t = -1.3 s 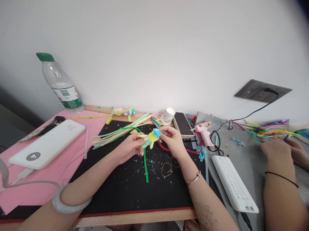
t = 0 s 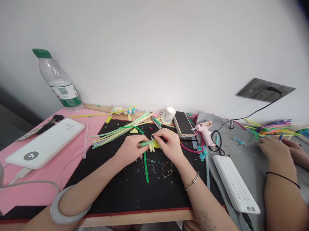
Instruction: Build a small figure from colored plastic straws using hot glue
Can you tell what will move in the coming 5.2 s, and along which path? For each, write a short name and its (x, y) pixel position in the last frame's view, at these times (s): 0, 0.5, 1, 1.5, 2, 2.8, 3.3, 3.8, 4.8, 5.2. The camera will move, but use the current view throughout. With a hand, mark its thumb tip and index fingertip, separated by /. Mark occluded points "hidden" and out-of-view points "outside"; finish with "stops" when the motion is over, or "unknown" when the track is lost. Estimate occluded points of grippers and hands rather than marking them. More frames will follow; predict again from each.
yellow, green and blue craft figure: (153, 144) (149, 139) (149, 134) (148, 132) (149, 131) stops
left hand: (149, 146)/(149, 147) (150, 139)/(147, 141) (149, 135)/(143, 139) (146, 133)/(143, 136) (147, 135)/(143, 135) (147, 133)/(143, 136) (147, 133)/(143, 135) stops

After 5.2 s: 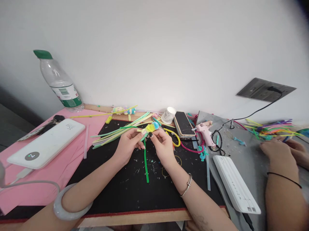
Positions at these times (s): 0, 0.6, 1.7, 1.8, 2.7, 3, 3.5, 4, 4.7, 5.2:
left hand: (147, 132)/(144, 133) (147, 132)/(147, 135) (145, 136)/(146, 129) (145, 135)/(146, 132) (145, 136)/(146, 134) (144, 135)/(146, 137) (143, 134)/(145, 138) (142, 134)/(145, 137) (146, 135)/(144, 126) (151, 137)/(150, 138)

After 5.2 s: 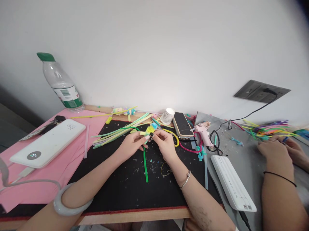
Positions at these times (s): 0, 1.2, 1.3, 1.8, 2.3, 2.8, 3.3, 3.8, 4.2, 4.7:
yellow, green and blue craft figure: (150, 130) (149, 131) (148, 130) (148, 130) (147, 130) (140, 124) (135, 121) (136, 121) (137, 122) (133, 119)
scissors with red and yellow handles: (164, 132) (164, 132) (164, 132) (164, 132) (164, 132) (164, 132) (162, 132) (161, 132) (163, 126) (153, 131)
left hand: (150, 137)/(149, 138) (148, 134)/(146, 140) (147, 133)/(146, 140) (147, 132)/(145, 141) (146, 132)/(145, 140) (139, 126)/(139, 135) (134, 124)/(135, 131) (135, 124)/(136, 131) (136, 124)/(138, 130) (133, 123)/(135, 126)
right hand: (152, 135)/(153, 138) (152, 135)/(152, 137) (152, 135)/(152, 136) (152, 135)/(150, 137) (154, 134)/(152, 135) (188, 124)/(185, 124) (167, 137)/(168, 130) (167, 143)/(166, 135) (162, 132)/(169, 137) (153, 139)/(158, 136)

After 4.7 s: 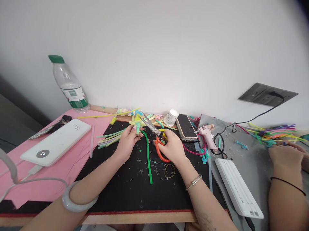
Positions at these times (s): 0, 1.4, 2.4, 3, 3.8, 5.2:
yellow, green and blue craft figure: (138, 121) (138, 119) (139, 120) (139, 120) (140, 120) (158, 131)
scissors with red and yellow handles: (157, 133) (153, 135) (154, 133) (154, 133) (163, 127) (167, 129)
left hand: (139, 125)/(140, 127) (138, 126)/(133, 123) (139, 127)/(133, 124) (140, 127)/(134, 125) (140, 126)/(135, 125) (148, 132)/(150, 132)
right hand: (157, 140)/(162, 138) (152, 140)/(159, 140) (154, 138)/(159, 135) (156, 136)/(159, 138) (163, 135)/(166, 136) (161, 134)/(159, 129)

